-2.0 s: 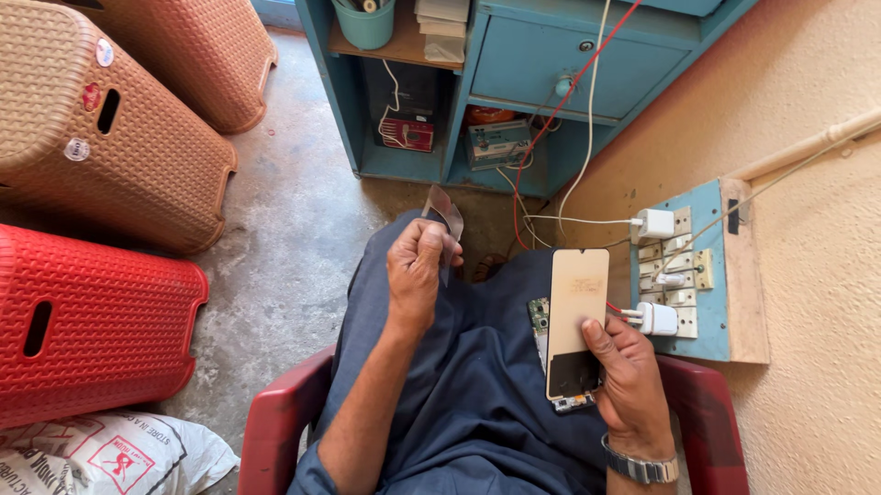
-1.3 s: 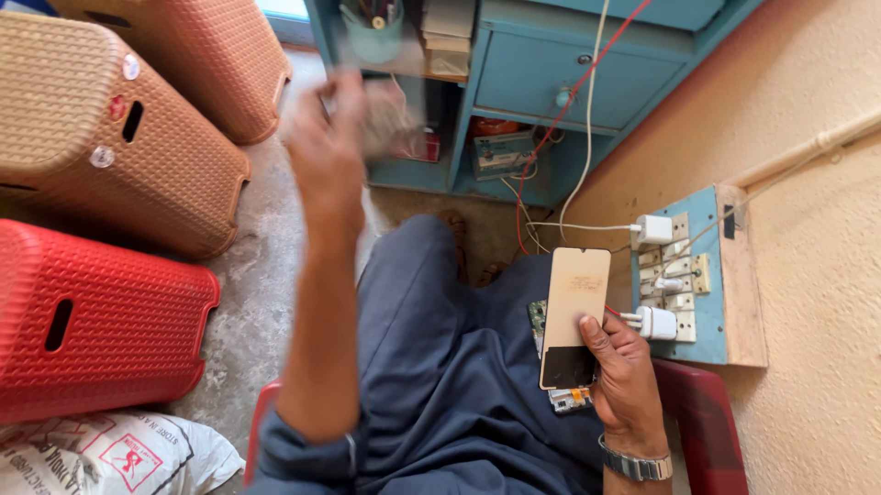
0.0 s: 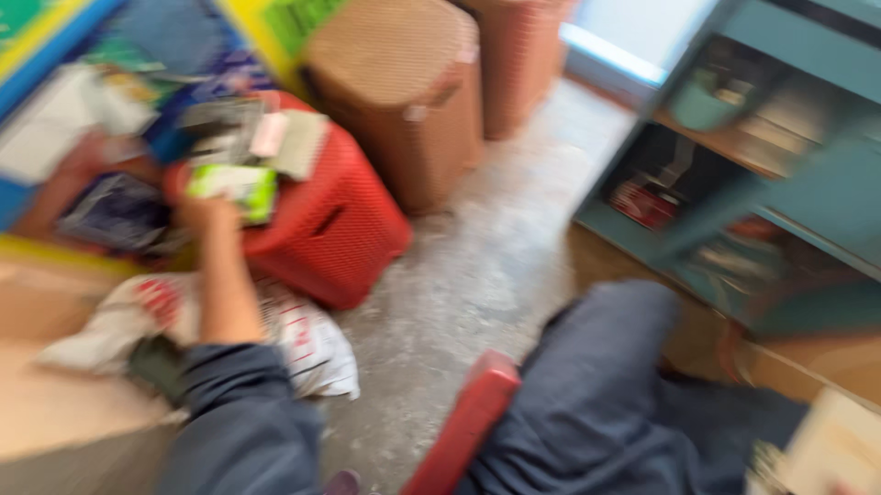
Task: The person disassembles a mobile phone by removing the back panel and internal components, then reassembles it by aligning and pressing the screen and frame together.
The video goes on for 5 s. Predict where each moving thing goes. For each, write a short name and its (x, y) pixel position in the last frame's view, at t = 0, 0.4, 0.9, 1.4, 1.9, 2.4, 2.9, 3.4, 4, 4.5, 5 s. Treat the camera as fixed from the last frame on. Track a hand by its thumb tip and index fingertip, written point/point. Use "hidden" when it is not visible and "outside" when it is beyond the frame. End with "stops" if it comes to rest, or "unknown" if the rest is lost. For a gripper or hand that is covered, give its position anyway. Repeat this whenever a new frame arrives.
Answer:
phone screen panel with silver back: (830, 447) (827, 478) outside outside outside outside outside outside outside outside outside
left hand: (215, 167)/(180, 166) (455, 426)/(452, 409) outside outside outside outside outside outside outside outside (702, 493)/outside
right hand: (817, 400)/(805, 389) outside/(820, 486) outside outside outside outside outside outside outside outside outside

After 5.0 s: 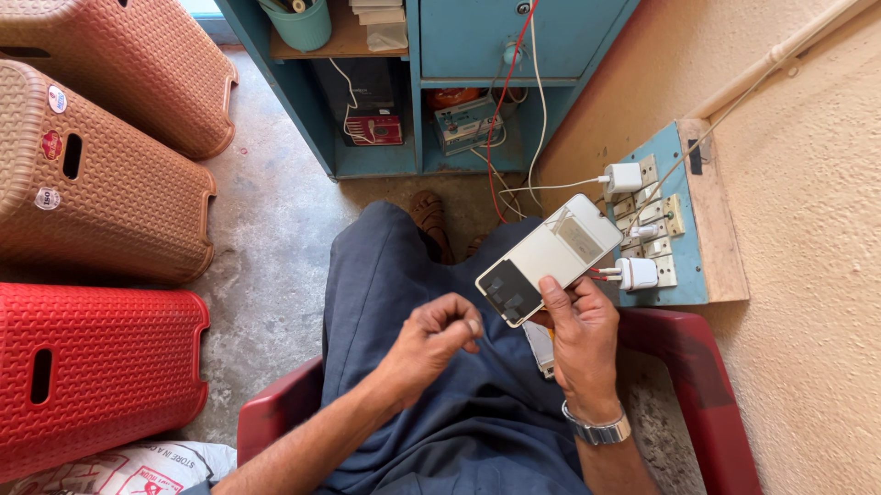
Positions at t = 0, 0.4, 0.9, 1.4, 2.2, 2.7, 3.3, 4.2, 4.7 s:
phone screen panel with silver back: (548, 260) (550, 263) (544, 267) (544, 266) (550, 268) (548, 269) (545, 270) (660, 311) (658, 327)
phone frame with circuit board: (538, 341) (538, 341) (538, 341) (538, 341) (538, 341) (538, 341) (538, 341) (558, 330) (538, 294)
left hand: (471, 327)/(478, 332) (450, 301)/(451, 323) (486, 313)/(490, 315) (480, 311)/(478, 323) (454, 305)/(460, 317) (486, 316)/(490, 318) (475, 315)/(471, 320) (547, 330)/(522, 326) (512, 284)/(520, 254)
right hand: (548, 281)/(539, 273) (559, 280)/(548, 271) (549, 283)/(539, 276) (539, 292)/(531, 283) (555, 291)/(543, 280) (548, 292)/(538, 282) (535, 301)/(529, 290) (698, 321)/(655, 287) (710, 322)/(647, 284)

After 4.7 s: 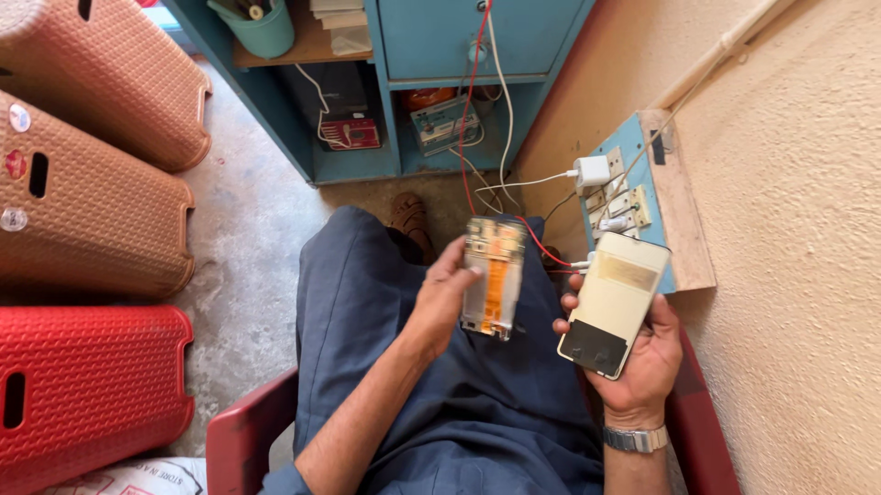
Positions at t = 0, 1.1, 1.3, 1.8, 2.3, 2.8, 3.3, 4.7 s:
phone screen panel with silver back: (614, 304) (491, 271) (496, 284) (492, 280) (447, 276) (442, 276) (534, 323) (530, 384)
phone frame with circuit board: (493, 278) (432, 271) (415, 270) (392, 273) (415, 265) (415, 263) (416, 239) (480, 240)
left hand: (475, 272)/(483, 242) (394, 240)/(469, 213) (372, 240)/(460, 208) (344, 258)/(426, 195) (370, 236)/(443, 197) (382, 243)/(446, 199) (391, 218)/(386, 188) (427, 270)/(438, 237)
right hand: (662, 296)/(602, 263) (524, 271)/(519, 240) (532, 277)/(517, 246) (537, 274)/(530, 250) (494, 272)/(482, 243) (489, 274)/(478, 247) (551, 310)/(547, 287) (550, 244)/(540, 224)

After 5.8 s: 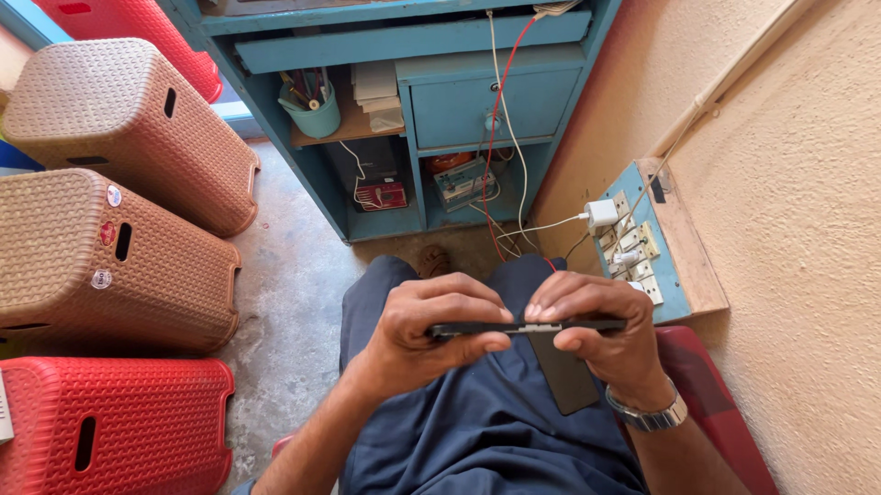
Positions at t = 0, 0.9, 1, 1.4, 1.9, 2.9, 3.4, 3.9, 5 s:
phone frame with circuit board: (524, 327) (530, 409) (531, 405) (527, 434) (520, 440) (510, 436) (505, 447) (504, 440) (491, 301)
left hand: (505, 348)/(503, 317) (525, 436)/(509, 409) (526, 434)/(510, 407) (521, 469)/(504, 440) (512, 477)/(497, 445) (498, 470)/(484, 432) (488, 472)/(477, 442) (486, 479)/(477, 443) (438, 327)/(461, 308)
right hand: (557, 344)/(549, 320) (560, 423)/(550, 394) (566, 419)/(552, 394) (563, 469)/(547, 424) (554, 478)/(542, 432) (545, 477)/(528, 424) (547, 484)/(532, 439) (548, 481)/(526, 435) (546, 278)/(522, 229)

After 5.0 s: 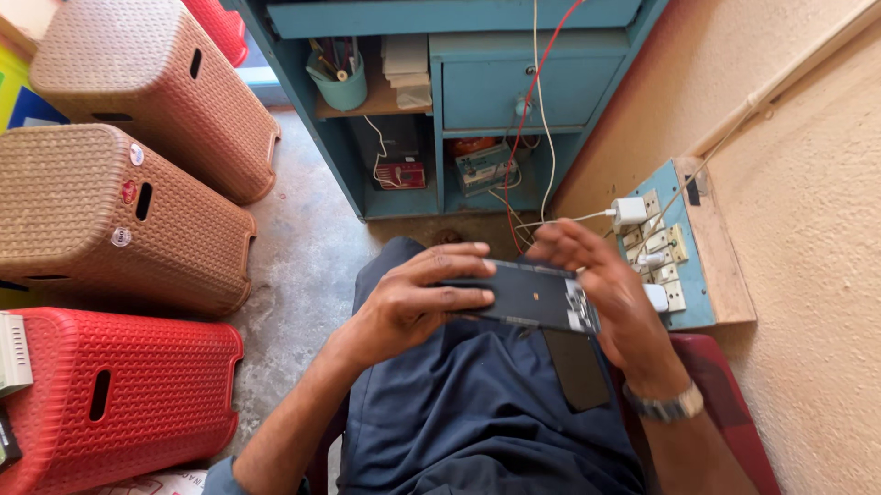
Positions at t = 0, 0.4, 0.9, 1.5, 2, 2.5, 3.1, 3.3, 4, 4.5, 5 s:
phone frame with circuit board: (520, 294) (520, 278) (513, 253) (514, 266) (512, 263) (493, 223) (468, 177) (468, 176) (465, 169) (494, 169) (500, 133)
left hand: (463, 315)/(490, 299) (471, 329)/(448, 210) (471, 268)/(486, 235) (487, 288)/(504, 263) (472, 286)/(492, 243) (450, 222)/(460, 161) (443, 156)/(445, 115) (441, 149)/(447, 107) (452, 148)/(462, 120) (447, 162)/(442, 102) (423, 132)/(436, 101)
right hand: (582, 276)/(558, 223) (554, 275)/(552, 237) (542, 265)/(548, 242) (540, 277)/(555, 257) (544, 274)/(557, 257) (532, 242)/(539, 206) (484, 229)/(504, 188) (477, 229)/(498, 185) (442, 231)/(485, 188) (518, 169)/(543, 144) (604, 89)/(560, 123)

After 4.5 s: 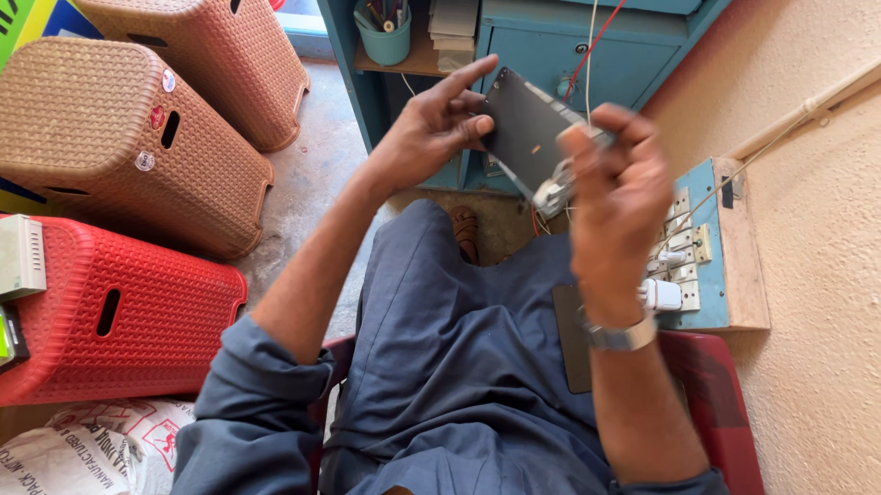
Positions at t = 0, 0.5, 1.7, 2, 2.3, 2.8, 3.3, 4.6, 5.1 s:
phone screen panel with silver back: (575, 338) (575, 338) (575, 338) (575, 338) (575, 338) (575, 338) (575, 338) (535, 243) (556, 263)
phone frame with circuit board: (540, 139) (552, 102) (530, 98) (505, 99) (482, 132) (486, 169) (489, 202) (495, 235) (508, 242)
left hand: (491, 126)/(494, 64) (473, 90)/(490, 61) (455, 82)/(471, 40) (419, 54)/(463, 23) (414, 87)/(507, 73) (433, 112)/(532, 136) (443, 150)/(522, 168) (458, 190)/(520, 199) (474, 192)/(540, 204)
right hand: (570, 138)/(597, 117) (670, 68)/(615, 100) (627, 81)/(601, 99) (571, 126)/(571, 114) (534, 170)/(539, 156) (551, 163)/(550, 154) (552, 180)/(547, 160) (542, 276)/(533, 265) (564, 281)/(556, 273)

